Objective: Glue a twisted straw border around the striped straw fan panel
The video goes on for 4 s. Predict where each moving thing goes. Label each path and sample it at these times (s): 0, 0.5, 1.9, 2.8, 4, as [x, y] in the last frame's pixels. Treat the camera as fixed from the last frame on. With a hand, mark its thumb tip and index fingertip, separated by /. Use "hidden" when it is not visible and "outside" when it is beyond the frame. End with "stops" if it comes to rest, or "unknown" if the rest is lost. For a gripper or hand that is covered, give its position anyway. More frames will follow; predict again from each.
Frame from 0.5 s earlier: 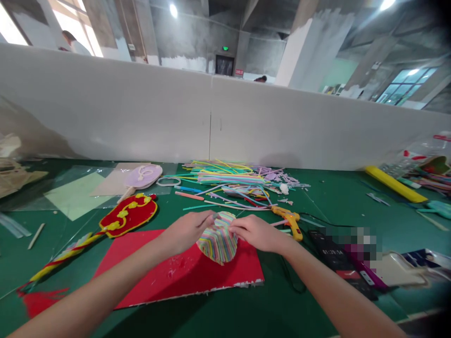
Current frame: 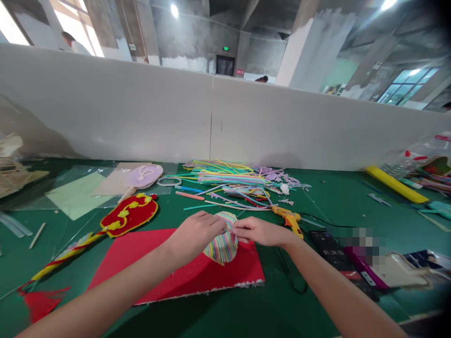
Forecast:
bunch of pastel straws: [230, 229] [230, 233] [235, 240] [232, 238] [231, 239]
left hand: [223, 232]/[222, 234] [224, 235]/[222, 246] [224, 238]/[230, 235] [220, 242]/[225, 238] [228, 239]/[221, 253]
right hand: [230, 232]/[243, 243] [236, 232]/[232, 239] [236, 241]/[240, 251] [233, 239]/[239, 252] [236, 241]/[230, 249]

